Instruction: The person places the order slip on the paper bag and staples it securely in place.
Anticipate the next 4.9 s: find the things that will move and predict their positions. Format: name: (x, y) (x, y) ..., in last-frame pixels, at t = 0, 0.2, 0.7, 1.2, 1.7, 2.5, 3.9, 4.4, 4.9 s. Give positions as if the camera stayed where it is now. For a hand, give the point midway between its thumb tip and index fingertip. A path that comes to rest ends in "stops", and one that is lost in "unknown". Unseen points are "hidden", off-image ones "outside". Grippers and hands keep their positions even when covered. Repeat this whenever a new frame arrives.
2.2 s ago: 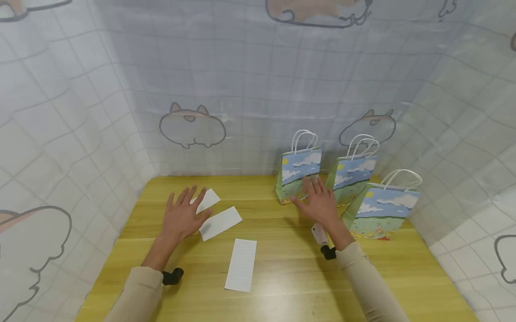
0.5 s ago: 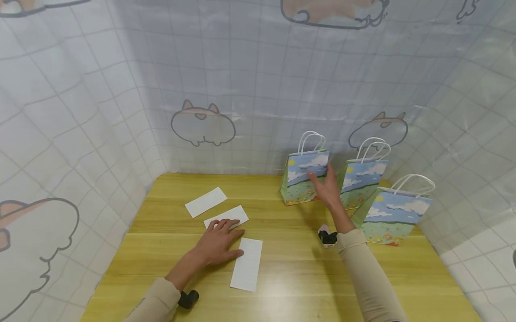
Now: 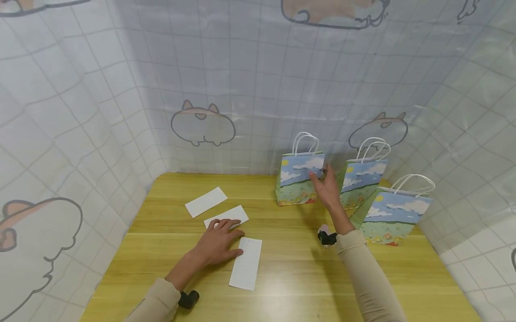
landscape-print paper bag: (300, 179) (300, 179) (298, 180) (296, 181) (293, 183) (288, 184) (282, 193) (280, 198) (278, 201)
white order slip: (246, 264) (246, 264) (246, 264) (246, 264) (246, 264) (245, 265) (247, 262) (250, 259) (256, 250)
left hand: (236, 245) (236, 245) (235, 247) (235, 247) (235, 247) (237, 248) (239, 240) (240, 238) (242, 232)
right hand: (314, 167) (314, 167) (311, 168) (309, 169) (307, 171) (303, 174) (297, 181) (294, 184) (293, 188)

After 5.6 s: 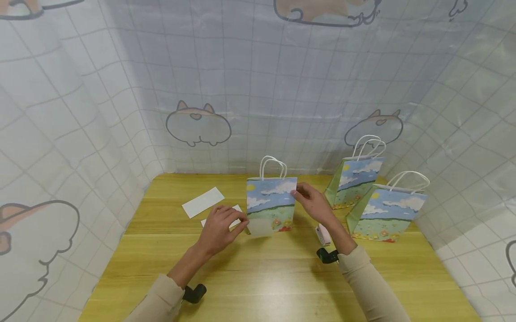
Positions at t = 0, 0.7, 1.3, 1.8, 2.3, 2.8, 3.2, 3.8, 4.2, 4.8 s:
landscape-print paper bag: (271, 205) (269, 208) (267, 211) (264, 214) (263, 217) (262, 219) stops
white order slip: (260, 228) (260, 223) (256, 217) (261, 211) stops
left hand: (240, 224) (243, 216) (244, 207) (244, 199) (243, 200) (243, 201) (244, 201) (245, 203) (245, 201) (246, 198)
right hand: (286, 191) (283, 195) (281, 198) (279, 201) (277, 203) (276, 205) (273, 203) (269, 201) stops

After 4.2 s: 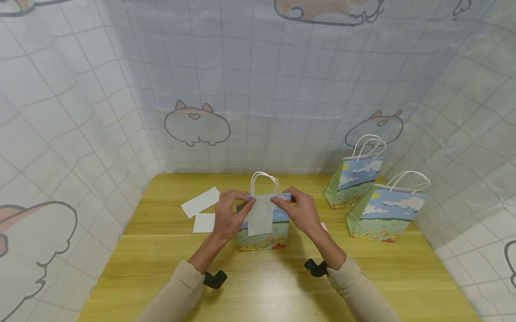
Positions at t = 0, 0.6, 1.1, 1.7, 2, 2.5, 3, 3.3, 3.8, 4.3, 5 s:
small pink stapler: (324, 228) (324, 228) (324, 228) (324, 228) (324, 228) (324, 228) (324, 228) (327, 240) (325, 238) (320, 238) (322, 222)
right hand: (269, 200) (269, 200) (270, 201) (271, 202) (274, 203) (299, 211) (317, 225) (319, 229) (316, 233) (313, 235) (310, 220)

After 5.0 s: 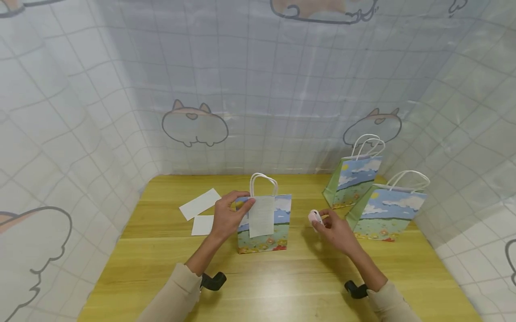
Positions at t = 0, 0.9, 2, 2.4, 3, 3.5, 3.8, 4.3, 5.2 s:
small pink stapler: (315, 219) (307, 197) (287, 185) (278, 183) (269, 186) (265, 190) (262, 192) stops
right hand: (309, 220) (296, 198) (276, 185) (268, 183) (258, 190) (253, 194) (251, 197) stops

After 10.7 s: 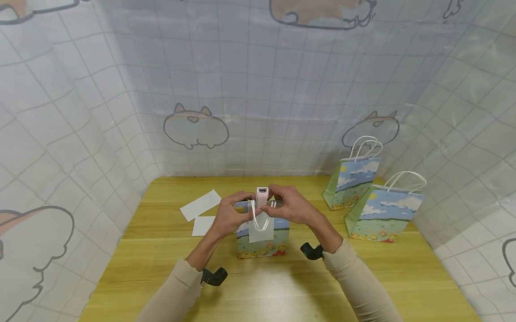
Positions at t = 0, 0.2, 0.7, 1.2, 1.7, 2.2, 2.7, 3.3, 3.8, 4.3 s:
landscape-print paper bag: (263, 230) (263, 230) (262, 230) (263, 229) (263, 228) (263, 225) (263, 219) (263, 207) (256, 197) (256, 191)
white order slip: (261, 224) (261, 224) (261, 223) (261, 222) (261, 220) (261, 216) (261, 211) (262, 199) (254, 189) (255, 183)
small pink stapler: (262, 199) (262, 199) (262, 199) (261, 198) (272, 184) (290, 180) (308, 186) (309, 224) (314, 245) (320, 254)
left hand: (251, 206) (252, 206) (252, 206) (251, 205) (244, 208) (237, 218) (240, 211) (240, 197) (233, 188) (231, 185)
right hand: (255, 207) (256, 207) (256, 208) (255, 207) (264, 193) (282, 184) (302, 185) (302, 223) (306, 244) (313, 253)

